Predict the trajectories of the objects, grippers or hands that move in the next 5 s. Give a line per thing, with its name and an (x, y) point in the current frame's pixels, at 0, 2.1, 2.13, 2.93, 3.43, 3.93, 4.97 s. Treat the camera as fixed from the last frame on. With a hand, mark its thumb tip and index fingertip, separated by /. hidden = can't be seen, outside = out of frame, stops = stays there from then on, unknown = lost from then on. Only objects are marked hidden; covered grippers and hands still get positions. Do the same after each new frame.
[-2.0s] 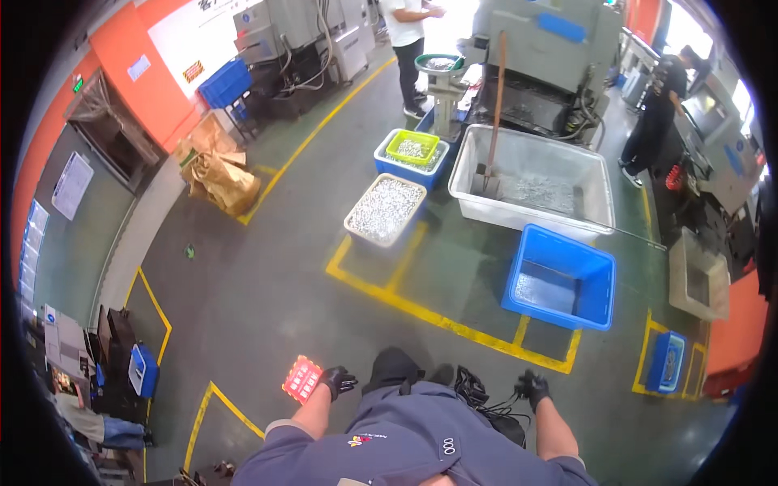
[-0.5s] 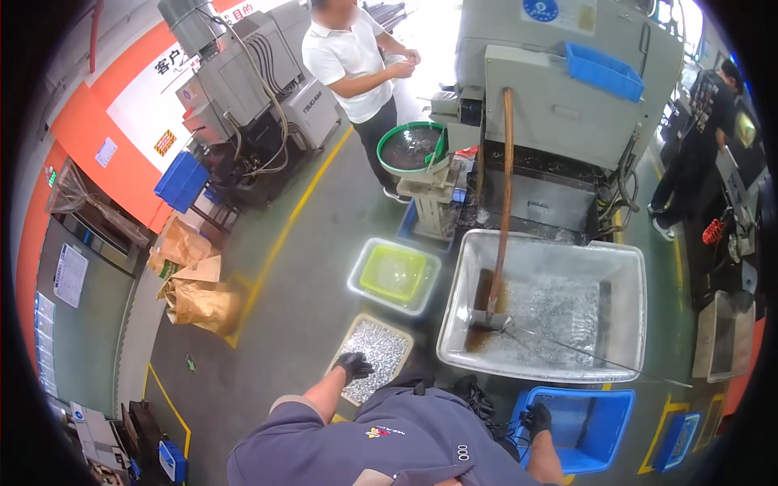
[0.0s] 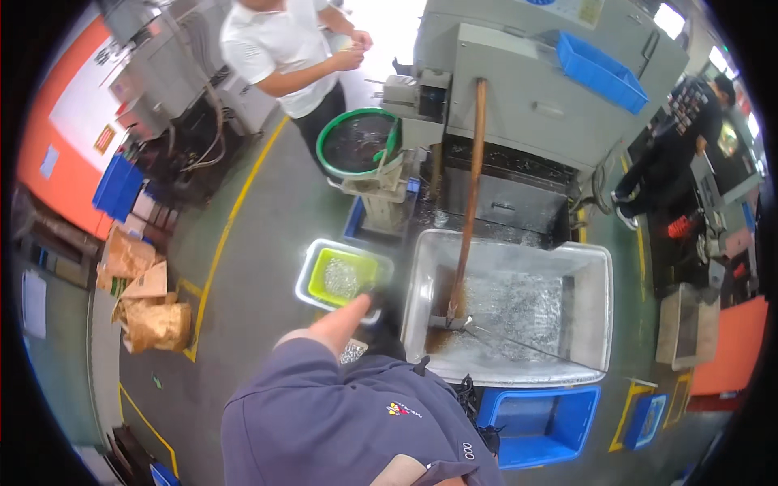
wooden-handled shovel: (472, 209) (455, 362) (454, 359) (432, 340) (429, 349) (441, 346) (440, 349)
dark metal chip tray lid: (502, 207) (502, 207) (502, 207) (502, 207) (490, 188) (496, 192) (512, 197)
left hand: (385, 286)/(388, 290) (465, 400)/(466, 400) (462, 399)/(464, 399) (404, 290)/(401, 289) (481, 196)/(481, 203) (495, 191)/(500, 195) (504, 187)/(510, 194)
right hand: (488, 423)/(477, 423) (475, 430)/(492, 424) (473, 428)/(489, 423) (440, 431)/(446, 437) (442, 435)/(459, 431) (456, 392)/(471, 389) (528, 208)/(522, 207)

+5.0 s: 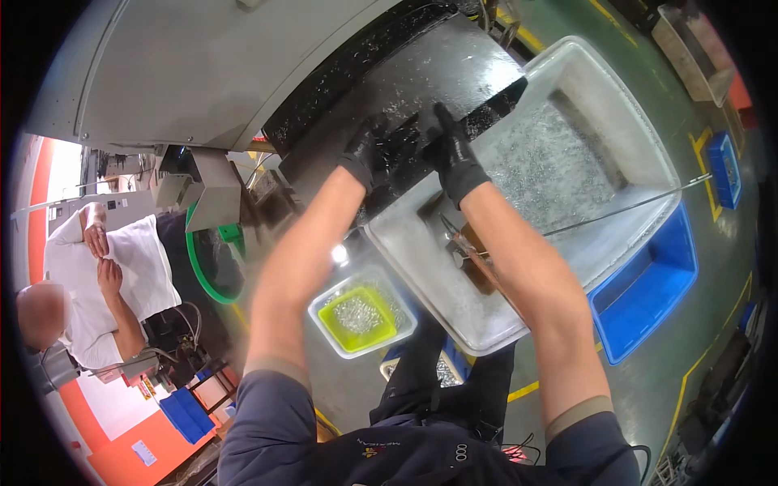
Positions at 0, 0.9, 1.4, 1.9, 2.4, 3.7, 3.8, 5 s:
long thin metal rake: (596, 219) (596, 219) (567, 218) (589, 267) (584, 314) (384, 235) (381, 235) (296, 175)
dark metal chip tray lid: (407, 112) (302, 89) (314, 98) stops
left hand: (383, 116)/(402, 111) (282, 126)/(294, 106) (410, 294)/(417, 292) (477, 311)/(482, 305) (606, 325)/(610, 325) (323, 134)/(329, 126) (322, 135)/(326, 126) (317, 133)/(311, 126)
right hand: (441, 109)/(434, 107) (488, 191)/(482, 172) (544, 229)/(547, 218) (591, 268)/(597, 271) (624, 370)/(617, 367) (494, 371)/(487, 364) (484, 360)/(477, 352) (354, 218)/(354, 215)

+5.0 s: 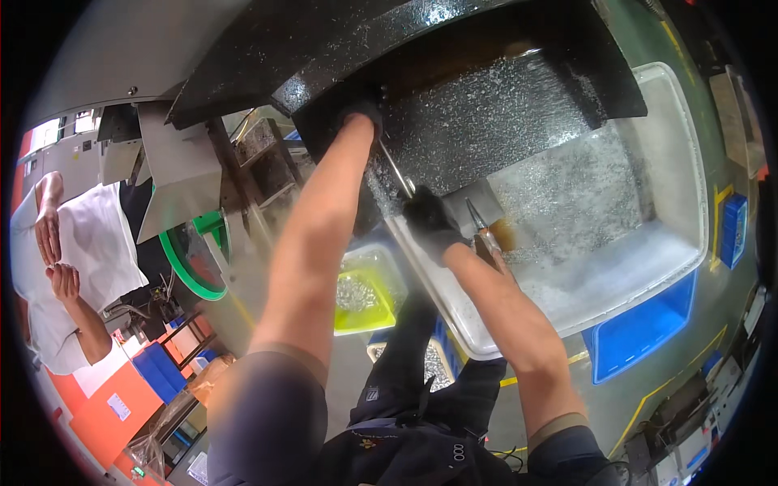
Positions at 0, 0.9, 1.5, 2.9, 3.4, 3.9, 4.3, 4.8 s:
long thin metal rake: (374, 136) (448, 207) (431, 260) (497, 327) (517, 345) (525, 382) (532, 368) (556, 367)
left hand: (399, 77)/(391, 65) (418, 168)/(430, 167) (425, 172)/(411, 158) (450, 183)/(445, 181) (461, 204)/(445, 200) (491, 251)/(501, 260) (512, 271)/(518, 268) (564, 321)/(570, 326)
right hand: (429, 207)/(427, 200) (464, 310)/(460, 300) (482, 400)/(481, 393) (534, 469)/(533, 462) (545, 479)/(543, 473) outside/(548, 480) (552, 485)/(553, 476) (575, 483)/(570, 479)

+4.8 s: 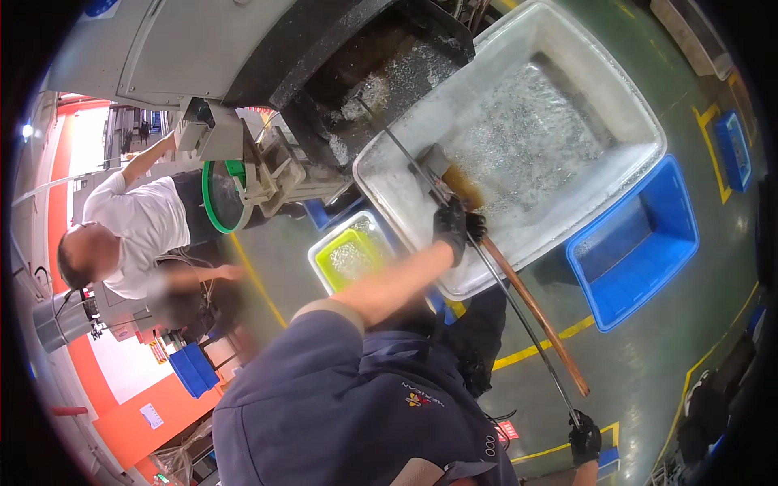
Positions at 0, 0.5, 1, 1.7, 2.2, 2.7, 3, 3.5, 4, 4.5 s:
long thin metal rake: (474, 245) (442, 186) (432, 163) (426, 181) (436, 202) (459, 225) (440, 169) (400, 79) (405, 102) (432, 122)
left hand: (451, 193)/(468, 203) (399, 127)/(421, 132) (403, 123)/(407, 132) (411, 141)/(405, 142) (423, 160)/(418, 161) (463, 213)/(466, 220) (432, 132)/(451, 139) (411, 77)/(427, 87) (406, 84)/(419, 95) (432, 96)/(442, 106)
right hand: (584, 418)/(575, 413) (534, 328)/(534, 315) (497, 281)/(499, 276) (517, 334)/(516, 323) (520, 360)/(518, 346) (538, 394)/(540, 382) (518, 326)/(519, 312) (444, 166)/(451, 167) (450, 210)/(447, 211) (479, 238)/(478, 233)

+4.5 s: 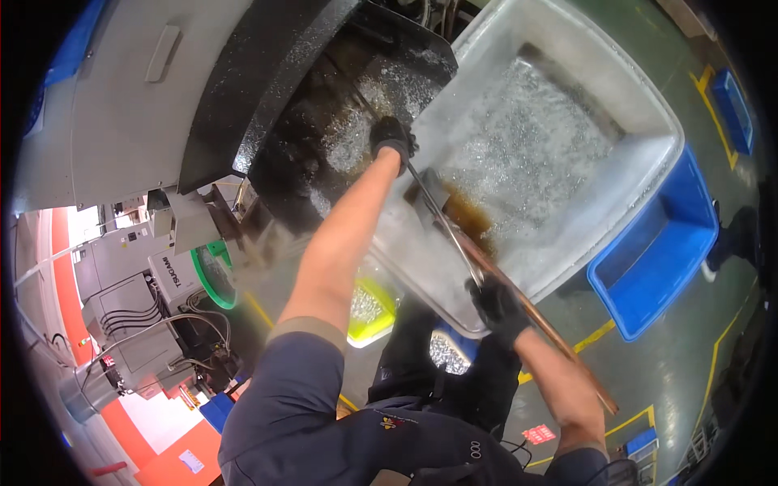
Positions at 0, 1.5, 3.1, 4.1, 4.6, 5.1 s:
long thin metal rake: (407, 162) (458, 224) (429, 209) (471, 251) (395, 253) (423, 294)
left hand: (401, 123)/(415, 133) (432, 158)/(447, 171) (411, 170)/(428, 173) (482, 240)/(495, 254) (372, 203)/(387, 209) (370, 229)/(382, 237)
right hand: (484, 297)/(482, 289) (536, 379)/(532, 369) (521, 337)/(523, 320) (563, 407)/(562, 397) (506, 356)/(504, 346) (544, 412)/(540, 400)

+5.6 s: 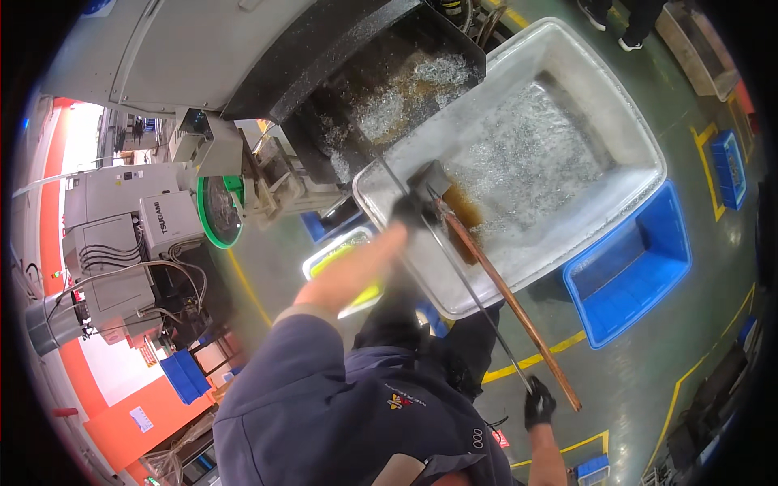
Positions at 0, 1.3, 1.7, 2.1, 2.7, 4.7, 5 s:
long thin metal rake: (452, 264) (465, 253) (481, 258) (465, 234) (502, 242) (495, 278) (503, 262)
left hand: (413, 192)/(430, 203) (473, 238)/(481, 253) (489, 244)/(497, 261) (463, 209)/(467, 222) (521, 252)/(524, 278) (501, 268)/(522, 286) (506, 252)/(527, 268)
right hand: (535, 389)/(534, 382) (555, 414)/(555, 406) (543, 424)/(540, 421) (528, 397)/(528, 390) (528, 429)/(528, 423) (607, 427)/(613, 423) (619, 404)/(622, 402)

